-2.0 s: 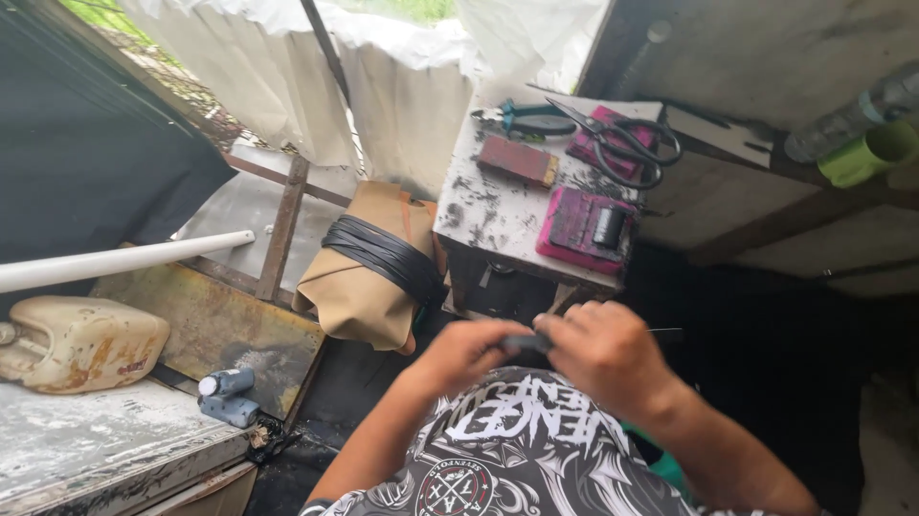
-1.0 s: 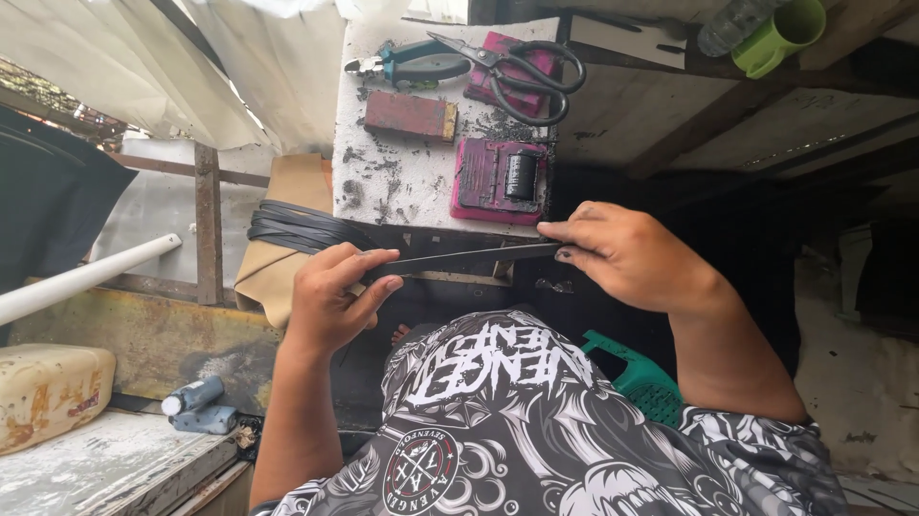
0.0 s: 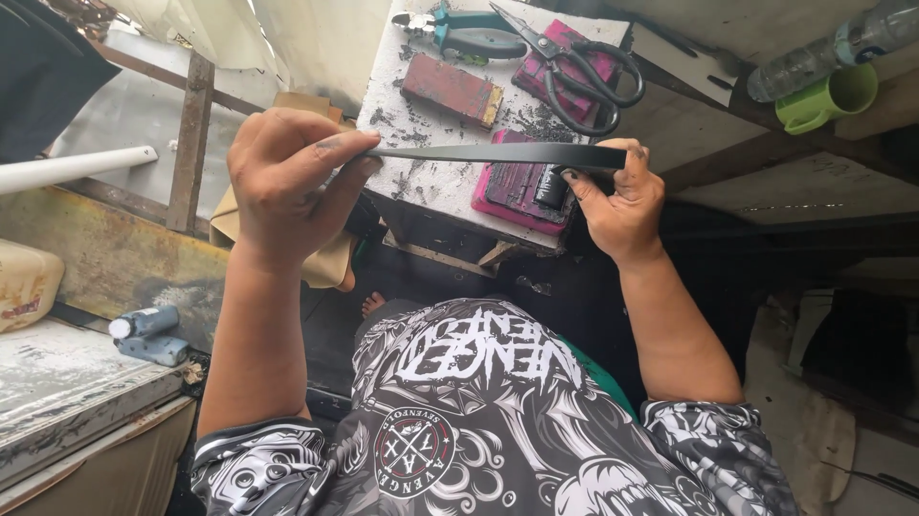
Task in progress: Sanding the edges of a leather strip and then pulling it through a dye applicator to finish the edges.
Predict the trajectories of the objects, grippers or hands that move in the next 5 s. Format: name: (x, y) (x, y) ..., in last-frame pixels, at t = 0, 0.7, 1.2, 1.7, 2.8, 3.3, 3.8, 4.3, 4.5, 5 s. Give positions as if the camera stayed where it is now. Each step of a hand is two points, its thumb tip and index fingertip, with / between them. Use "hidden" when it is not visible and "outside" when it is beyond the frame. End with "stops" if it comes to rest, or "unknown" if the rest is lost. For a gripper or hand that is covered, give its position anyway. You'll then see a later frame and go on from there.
black leather strip: (445, 152) (426, 147) (377, 119) (349, 121) (449, 143) (456, 149) (485, 158) (524, 170) (545, 176) (574, 190)
left hand: (369, 146)/(381, 135) (335, 133)/(335, 121) (273, 116)/(265, 110) (237, 95)/(230, 96) (423, 140)/(418, 136) (429, 141)/(418, 141) (461, 139)/(448, 150) (498, 142)/(487, 161) (518, 147)/(513, 167) (562, 180)/(553, 184)
right hand: (571, 165)/(584, 165) (562, 168)/(573, 165) (562, 164)/(562, 158) (556, 163)/(554, 162) (561, 171)/(554, 168) (568, 174)/(560, 170) (604, 183)/(595, 183) (648, 202)/(636, 203) (666, 207)/(655, 210) (686, 220)/(679, 220)

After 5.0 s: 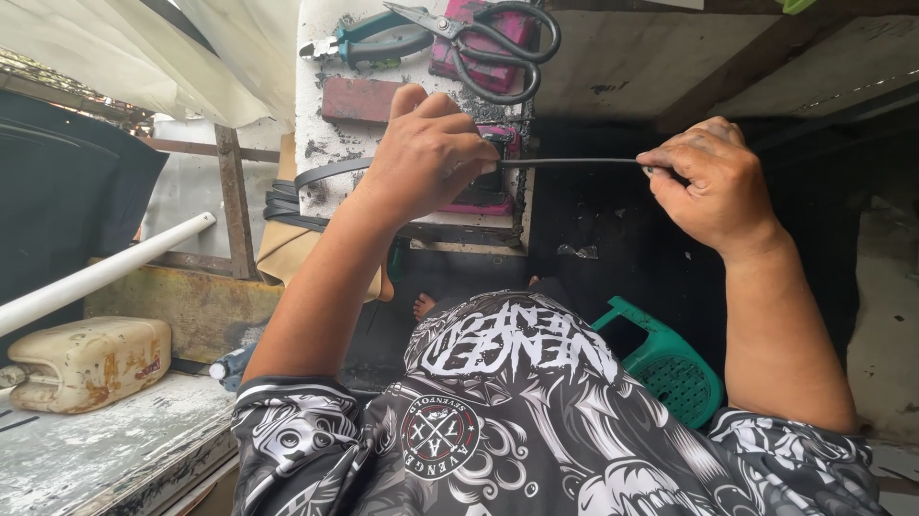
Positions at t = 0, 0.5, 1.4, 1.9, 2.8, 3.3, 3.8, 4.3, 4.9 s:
black leather strip: (517, 163) (529, 192) (397, 157) (439, 163) (535, 181) (536, 201) (412, 170) (406, 161) (487, 164)
left hand: (495, 159)/(486, 165) (515, 186)/(517, 184) (366, 149)/(358, 158) (405, 145)/(393, 163) (497, 174)/(498, 169) (516, 194)/(515, 183) (343, 181)/(347, 166) (341, 158)/(339, 159) (421, 153)/(412, 162)
right hand: (655, 159)/(643, 162) (558, 188)/(539, 175) (508, 149)/(491, 157) (555, 154)/(537, 162) (642, 170)/(627, 170) (569, 197)/(545, 188) (538, 162)/(513, 161) (520, 160)/(497, 162) (609, 160)/(577, 164)

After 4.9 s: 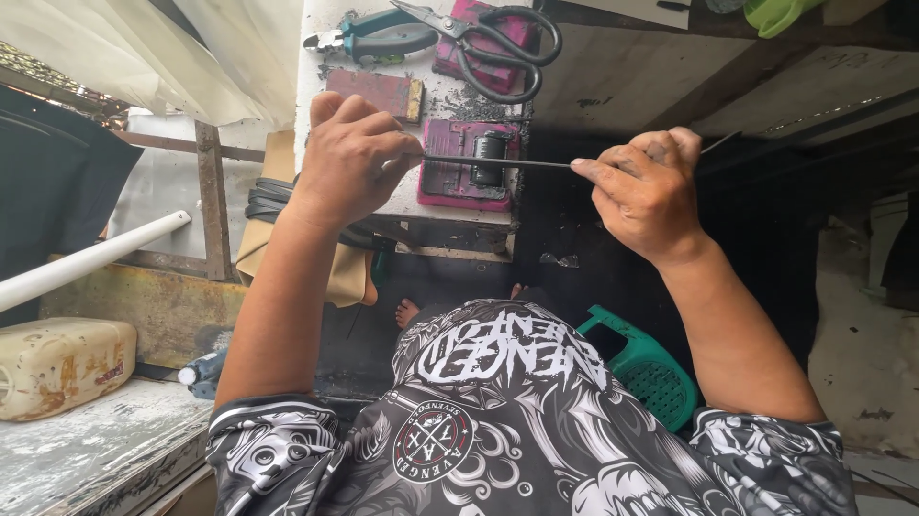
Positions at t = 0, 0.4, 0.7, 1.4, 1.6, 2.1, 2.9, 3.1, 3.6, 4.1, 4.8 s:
black leather strip: (488, 162) (541, 168) (558, 169) (549, 189) (530, 185) (433, 155) (492, 159) (521, 161) (565, 166) (572, 188) (496, 184)
left hand: (424, 148)/(414, 157) (468, 154)/(461, 165) (492, 163)/(487, 166) (523, 173)/(523, 167) (506, 174)/(509, 159) (353, 158)/(355, 151) (421, 141)/(406, 159) (448, 150)/(439, 155) (492, 160)/(485, 158) (519, 186)/(516, 179) (429, 190)/(432, 177)
right hand: (605, 162)/(575, 165) (654, 167)/(627, 174) (671, 174)/(646, 174) (606, 190)/(579, 179) (574, 185)/(551, 175) (527, 159)/(502, 157) (588, 158)/(560, 162) (620, 161)/(588, 164) (658, 169)/(631, 165) (646, 188)/(619, 187) (584, 175)/(558, 169)

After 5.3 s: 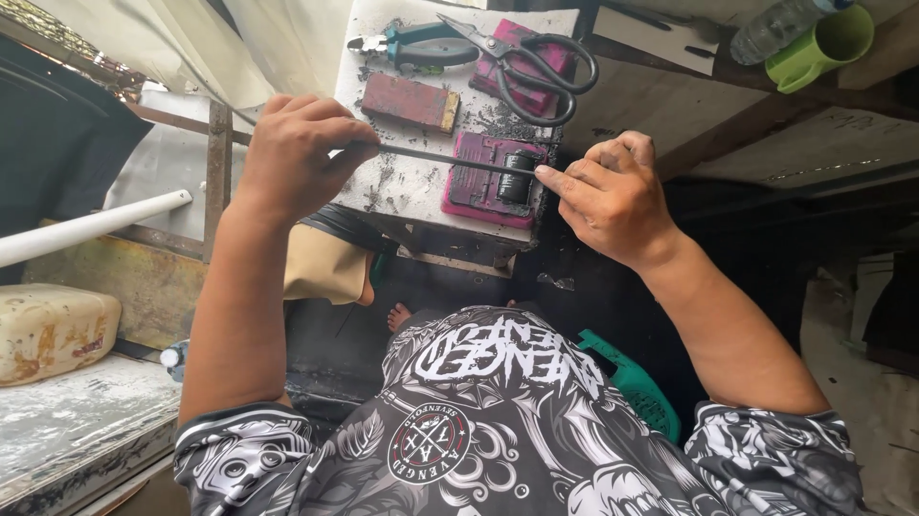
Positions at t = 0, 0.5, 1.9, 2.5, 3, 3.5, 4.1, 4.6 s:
black leather strip: (462, 162) (467, 166) (607, 192) (612, 200) (582, 198) (512, 176) (482, 166) (535, 174)
left hand: (378, 144)/(370, 147) (387, 138)/(375, 152) (516, 166)/(519, 169) (543, 167)/(547, 162) (551, 180)/(555, 172) (403, 157)/(412, 144) (383, 138)/(374, 153) (425, 144)/(414, 164)
right hand: (566, 173)/(541, 171) (564, 173)/(538, 173) (682, 212)/(669, 197) (666, 197)/(638, 200) (608, 187)/(587, 184) (576, 186)/(563, 177) (553, 175)/(530, 169) (605, 180)/(581, 178)

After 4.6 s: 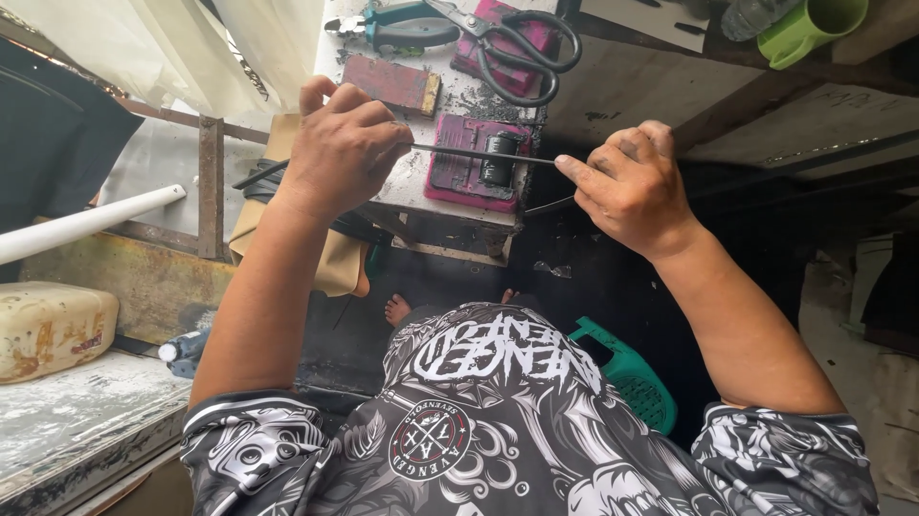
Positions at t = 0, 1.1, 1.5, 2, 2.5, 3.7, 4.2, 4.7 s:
black leather strip: (517, 158) (613, 180) (629, 172) (642, 164) (656, 171) (514, 146) (486, 148) (496, 152)
left hand: (405, 129)/(395, 149) (505, 141)/(510, 143) (539, 113)/(537, 122) (569, 97)/(574, 115) (589, 117)/(586, 126) (355, 117)/(358, 127) (348, 120)/(340, 125) (360, 126)/(354, 133)
right hand: (589, 162)/(564, 161) (675, 195)/(658, 187) (679, 191)/(661, 186) (675, 186)/(652, 181) (683, 170)/(655, 167) (583, 159)/(558, 146) (558, 149)/(529, 148) (570, 152)/(542, 150)

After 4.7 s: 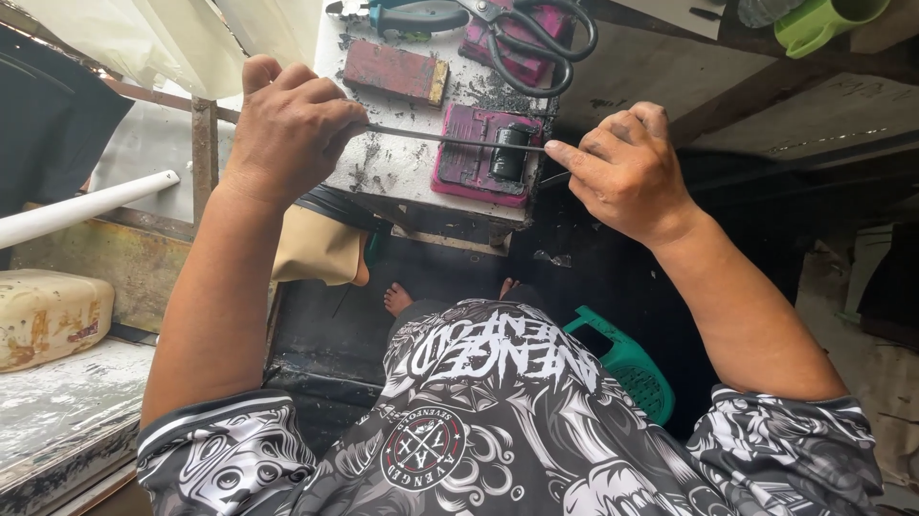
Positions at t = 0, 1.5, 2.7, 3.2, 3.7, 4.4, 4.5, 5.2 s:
black leather strip: (505, 146) (688, 199) (702, 154) (682, 137) (730, 153) (834, 155) (833, 161) (801, 219)
left hand: (364, 117)/(357, 125) (514, 141)/(521, 159) (497, 138)/(504, 138) (489, 140)/(498, 135) (550, 173)/(554, 168) (632, 195)/(616, 201) (634, 203)/(619, 211) (608, 284)/(598, 283)
right hand: (582, 147)/(553, 146) (754, 212)/(723, 202) (769, 160)/(752, 155) (742, 139)/(726, 136) (783, 160)/(767, 154) (851, 202)/(850, 178) (845, 207)/(847, 184) (836, 257)/(843, 233)

